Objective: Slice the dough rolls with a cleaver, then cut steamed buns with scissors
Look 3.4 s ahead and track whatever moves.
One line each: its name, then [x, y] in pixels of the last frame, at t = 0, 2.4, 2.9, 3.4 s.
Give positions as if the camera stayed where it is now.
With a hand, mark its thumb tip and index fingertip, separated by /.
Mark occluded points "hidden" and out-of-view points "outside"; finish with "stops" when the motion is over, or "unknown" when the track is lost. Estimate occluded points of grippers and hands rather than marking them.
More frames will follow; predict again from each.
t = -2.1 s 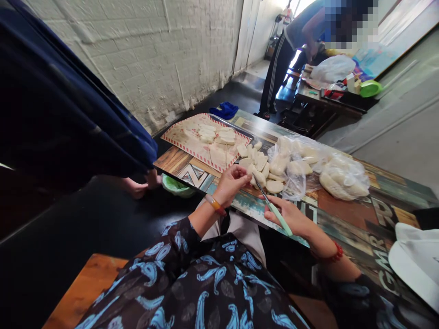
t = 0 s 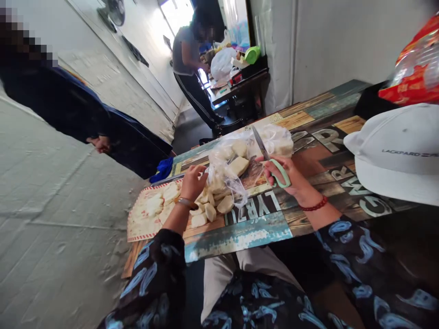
scissors with mint green handle: [270, 161] hidden hidden [253, 183]
large white steamed bun: [238, 166] [221, 184] [243, 181] [197, 224]
clear plastic bag of buns: [250, 155] hidden hidden [262, 156]
left hand: [208, 174]/[208, 171] [241, 189]/[223, 177] [261, 188]/[244, 171] [222, 225]/[208, 207]

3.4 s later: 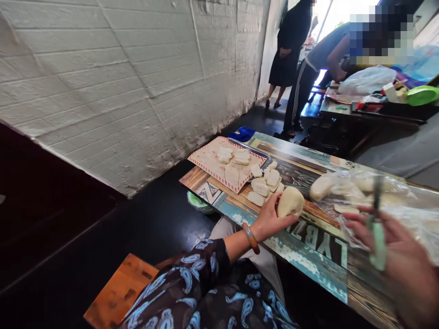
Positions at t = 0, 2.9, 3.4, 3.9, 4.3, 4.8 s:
scissors with mint green handle: [377, 224] hidden hidden [336, 205] [334, 200] [308, 202]
large white steamed bun: [290, 203] hidden hidden [318, 200] [316, 197] [298, 192]
left hand: [303, 222]/[290, 195] [217, 149]/[217, 150] [243, 166]/[237, 169] [227, 163]/[227, 166] [226, 161]/[224, 161] [292, 199]/[291, 189]

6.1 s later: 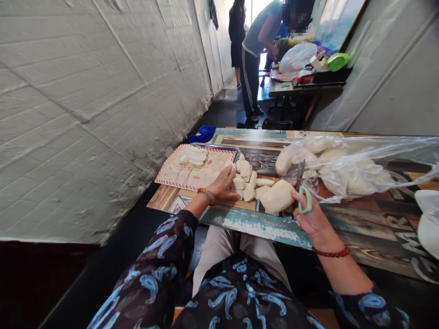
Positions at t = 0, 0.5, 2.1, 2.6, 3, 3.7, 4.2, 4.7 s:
scissors with mint green handle: [302, 188] [315, 190] [329, 194] [271, 190] [279, 221] [285, 217] [286, 215] [283, 214]
large white steamed bun: [278, 196] [289, 197] [298, 197] [246, 194] [237, 190] [255, 195] [258, 192] [257, 191]
pile of steamed bun slices: [247, 180] [251, 180] [271, 170] stops
left hand: [239, 199]/[237, 170] [237, 173]/[240, 160] [265, 189]/[263, 171] [247, 200]/[245, 186] [234, 197]/[233, 182] [257, 197]/[254, 182] [260, 191]/[258, 182] [259, 191]/[256, 182]
right hand: [291, 192]/[288, 184] [302, 194]/[301, 187] [311, 196]/[308, 186] [265, 203]/[270, 184] [275, 239]/[271, 207] [281, 231]/[275, 206] [283, 233]/[278, 201] [280, 233]/[274, 203]

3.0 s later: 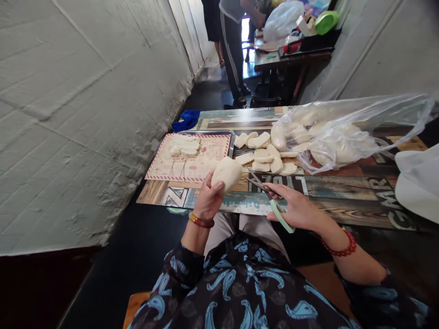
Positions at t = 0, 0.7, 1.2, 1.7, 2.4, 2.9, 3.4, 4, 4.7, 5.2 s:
scissors with mint green handle: [270, 198] [276, 194] [277, 192] [274, 191] [273, 189] [272, 190] [271, 186] [269, 182] [276, 182] [278, 196]
large white steamed bun: [226, 174] [244, 176] [247, 173] [246, 173] [244, 172] [247, 174] [248, 171] [250, 168] [245, 168] [243, 169]
left hand: [223, 181]/[222, 166] [246, 178]/[243, 164] [249, 172]/[247, 164] [247, 171]/[245, 163] [246, 171]/[244, 164] [248, 173]/[247, 167] [252, 168]/[252, 166] [252, 159]/[250, 166] [244, 160]/[246, 160] [244, 171]/[242, 161]
right hand: [268, 215]/[262, 186] [273, 208]/[266, 184] [275, 209]/[269, 179] [272, 209]/[265, 182] [270, 199]/[263, 188] [268, 205]/[260, 180] [267, 194]/[259, 185] [263, 190]/[259, 180] [270, 190]/[264, 181] [272, 212]/[266, 181]

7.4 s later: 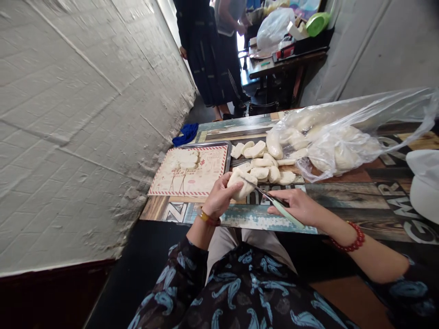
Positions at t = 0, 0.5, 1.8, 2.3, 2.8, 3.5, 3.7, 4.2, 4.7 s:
scissors with mint green handle: [272, 200] [269, 201] [264, 195] [265, 195] [262, 195] [261, 191] [259, 190] [261, 189] [266, 187]
large white steamed bun: [241, 184] [242, 185] [242, 183] [242, 180] [242, 183] [241, 180] [240, 180] [239, 180] [233, 179]
left hand: [243, 184]/[243, 177] [239, 180]/[242, 176] [238, 175]/[240, 179] [235, 172]/[237, 172] [237, 175]/[238, 178] [239, 172]/[238, 178] [238, 171]/[238, 177] [242, 169]/[239, 176] [229, 167]/[234, 170]
right hand: [267, 210]/[266, 207] [265, 214]/[258, 195] [260, 209]/[254, 192] [260, 210]/[256, 193] [257, 209]/[251, 192] [253, 202]/[252, 194] [251, 200]/[254, 197] [252, 195]/[260, 200] [255, 192]/[255, 191]

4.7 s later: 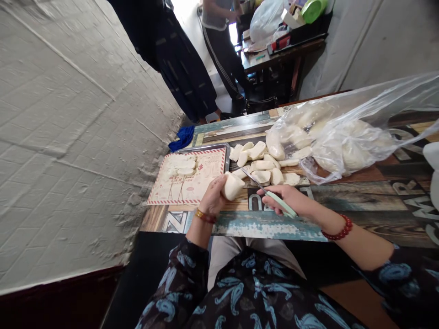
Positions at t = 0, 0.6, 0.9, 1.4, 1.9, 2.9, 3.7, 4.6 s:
scissors with mint green handle: [269, 194] [282, 218] [278, 223] [271, 221] [276, 218] [278, 217] [277, 210] [275, 209]
large white steamed bun: [233, 186] [224, 196] [226, 201] [231, 201] [234, 199] [239, 197] [239, 190] [236, 191]
left hand: [228, 174]/[233, 176] [226, 203]/[223, 185] [228, 209]/[227, 189] [233, 210]/[232, 191] [238, 204]/[239, 187] [245, 201]/[243, 188] [243, 193]/[242, 182] [244, 193]/[242, 182]
right hand: [257, 200]/[257, 198] [275, 238]/[266, 200] [271, 242]/[263, 203] [265, 244]/[258, 209] [268, 236]/[262, 214] [272, 236]/[268, 219] [271, 231]/[263, 201] [269, 221]/[269, 215]

